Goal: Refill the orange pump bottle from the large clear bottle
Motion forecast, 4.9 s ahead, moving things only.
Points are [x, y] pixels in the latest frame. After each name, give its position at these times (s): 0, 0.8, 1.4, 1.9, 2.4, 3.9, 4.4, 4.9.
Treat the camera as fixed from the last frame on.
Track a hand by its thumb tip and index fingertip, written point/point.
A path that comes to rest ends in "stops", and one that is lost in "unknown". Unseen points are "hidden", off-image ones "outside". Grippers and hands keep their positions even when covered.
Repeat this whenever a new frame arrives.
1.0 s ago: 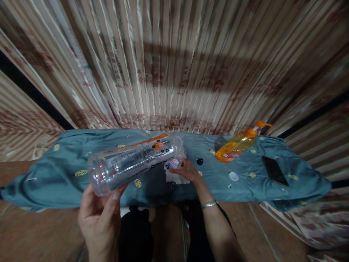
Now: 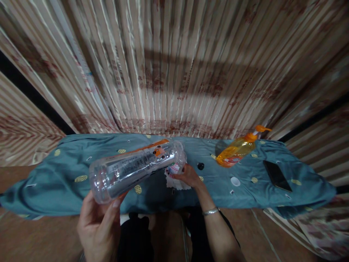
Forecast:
left hand: [120, 191]/[107, 185] [120, 191]/[107, 184] [120, 191]/[106, 184] [122, 191]/[91, 178] [120, 190]/[96, 172] [123, 198]/[108, 178] [114, 199]/[101, 178] [111, 200]/[99, 176]

